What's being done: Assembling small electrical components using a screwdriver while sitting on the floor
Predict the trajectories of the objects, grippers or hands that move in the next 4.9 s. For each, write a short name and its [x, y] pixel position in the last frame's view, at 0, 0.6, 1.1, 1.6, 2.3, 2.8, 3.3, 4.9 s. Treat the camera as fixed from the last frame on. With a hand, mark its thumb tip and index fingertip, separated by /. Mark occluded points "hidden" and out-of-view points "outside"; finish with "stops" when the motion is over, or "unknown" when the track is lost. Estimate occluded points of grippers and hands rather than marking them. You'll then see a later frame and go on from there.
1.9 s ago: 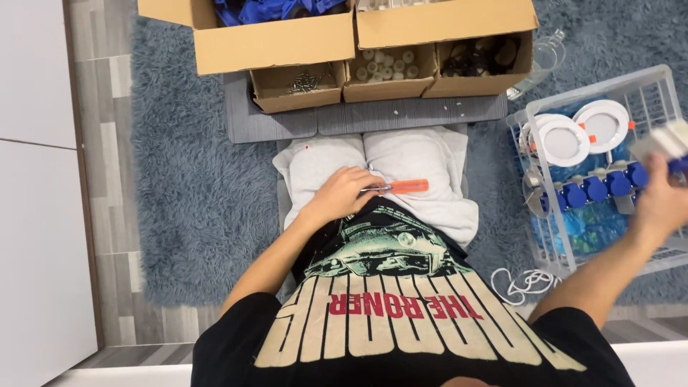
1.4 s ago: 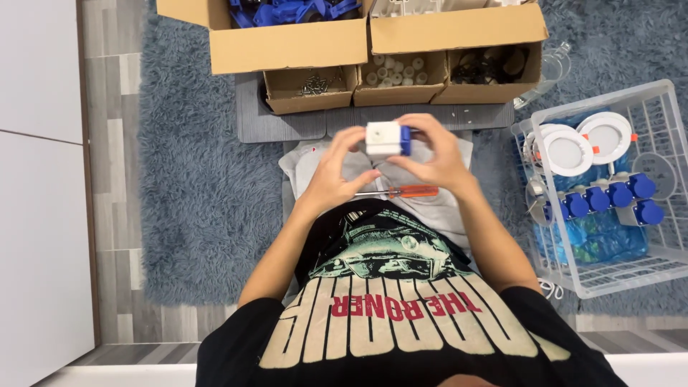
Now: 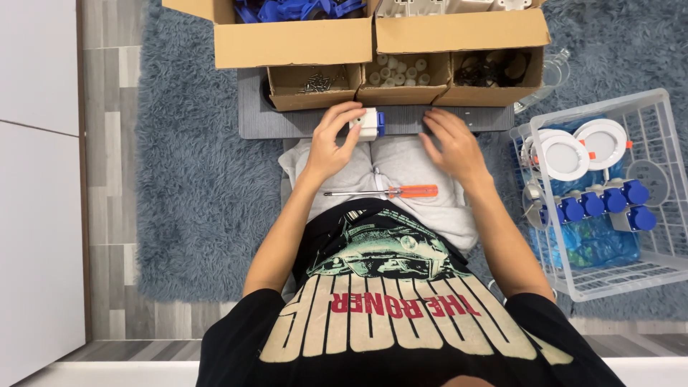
left hand: [359, 125]/[366, 111] [363, 124]/[366, 115] [370, 119]/[356, 114] [367, 125]/[363, 115] [369, 125]/[367, 116] [363, 127]/[371, 112] [360, 124]/[369, 116] [390, 136]/[387, 120]
right hand: [421, 132]/[424, 117] [386, 131]/[388, 113] [367, 138]/[373, 109] [372, 140]/[379, 111] stops

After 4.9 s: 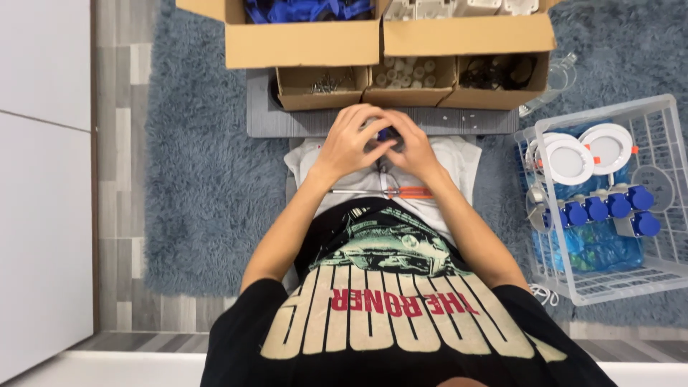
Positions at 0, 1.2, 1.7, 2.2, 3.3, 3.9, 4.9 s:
orange-handled screwdriver: [389, 192] hidden hidden [463, 154] [455, 146] stops

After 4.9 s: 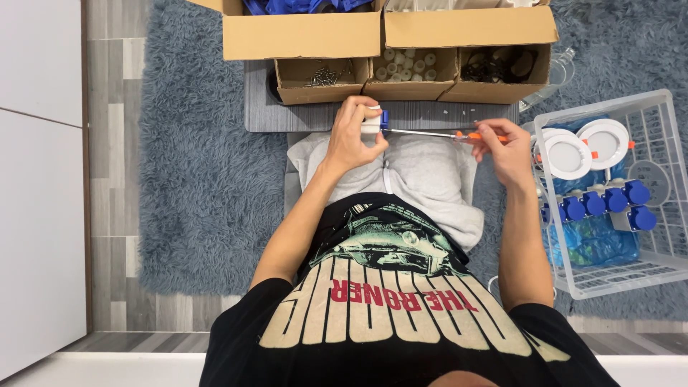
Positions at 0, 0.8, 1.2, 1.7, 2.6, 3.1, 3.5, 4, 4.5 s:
orange-handled screwdriver: [453, 135] [461, 131] [466, 132] [468, 131] [460, 135] [453, 136] [453, 138] [447, 139] [447, 140]
left hand: [380, 135]/[379, 116] [387, 131]/[380, 112] [392, 126]/[395, 120] [350, 86]/[344, 88] [373, 134]/[383, 119] [385, 130]/[384, 122] stops
right hand: [484, 126]/[478, 122] [487, 131]/[488, 124] [494, 132]/[495, 126] [499, 135]/[500, 126] [504, 134]/[497, 129] [494, 137]/[487, 132] [493, 133]/[481, 130] [464, 149]/[466, 134] [476, 135]/[469, 132]

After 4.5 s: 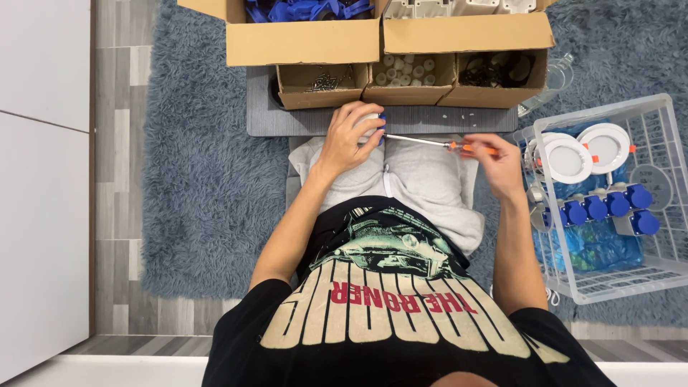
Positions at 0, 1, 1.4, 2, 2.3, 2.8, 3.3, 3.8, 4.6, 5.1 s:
orange-handled screwdriver: [446, 145] [446, 146] [448, 146] [448, 145] [449, 145] [450, 143] [453, 138] [455, 136] [462, 138] [468, 134]
left hand: [383, 131]/[385, 125] [382, 132]/[385, 126] [380, 137]/[384, 125] [378, 140]/[384, 126] [379, 140]/[384, 126] [379, 139]/[383, 125] [380, 139]/[384, 124] [381, 137]/[384, 123] [393, 134]/[393, 126] [380, 115]/[386, 115]
right hand: [474, 141]/[468, 138] [478, 138]/[470, 136] [478, 138]/[468, 137] [473, 143]/[474, 135] [477, 138]/[470, 138] [478, 134]/[470, 138] [468, 147]/[477, 131] [475, 142]/[481, 127] [491, 137]/[488, 132] [504, 135]/[499, 129]

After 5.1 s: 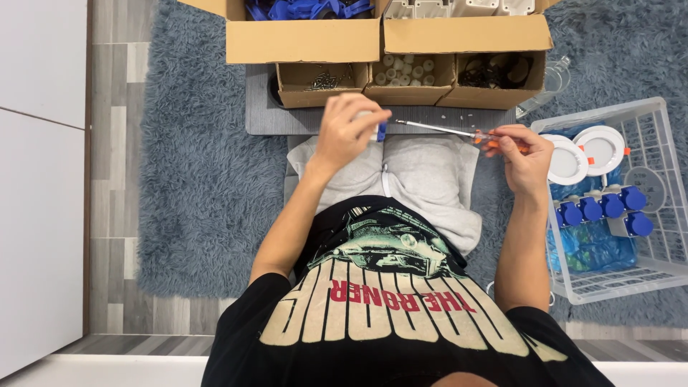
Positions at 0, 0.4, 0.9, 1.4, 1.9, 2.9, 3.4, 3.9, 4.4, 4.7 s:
orange-handled screwdriver: [469, 133] [472, 132] [464, 137] [466, 133] [463, 143] [453, 143] stops
left hand: [382, 113]/[388, 113] [354, 95]/[358, 89] [383, 132]/[379, 101] [384, 138]/[385, 116] [386, 133]/[385, 125] stops
right hand: [504, 135]/[499, 129] [504, 140]/[501, 131] [499, 142]/[494, 131] [504, 142]/[499, 131] [501, 147]/[495, 139] [490, 142]/[483, 135] [471, 151]/[476, 139] [470, 148]/[476, 135] [474, 139]/[471, 132] [480, 140]/[480, 134]

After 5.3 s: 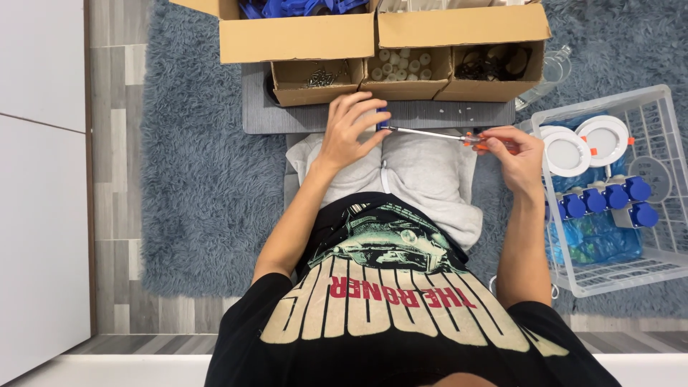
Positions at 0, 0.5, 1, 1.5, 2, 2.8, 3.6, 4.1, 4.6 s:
left hand: [389, 128]/[391, 117] [349, 82]/[339, 90] [380, 130]/[379, 98] [376, 131]/[380, 115] [380, 129]/[380, 124] stops
right hand: [488, 137]/[486, 132] [497, 139]/[493, 132] [498, 139]/[494, 126] [504, 135]/[497, 127] [493, 135]/[486, 128] [492, 130]/[485, 125] [477, 133]/[474, 125] [476, 129]/[471, 123] [482, 122]/[472, 122]

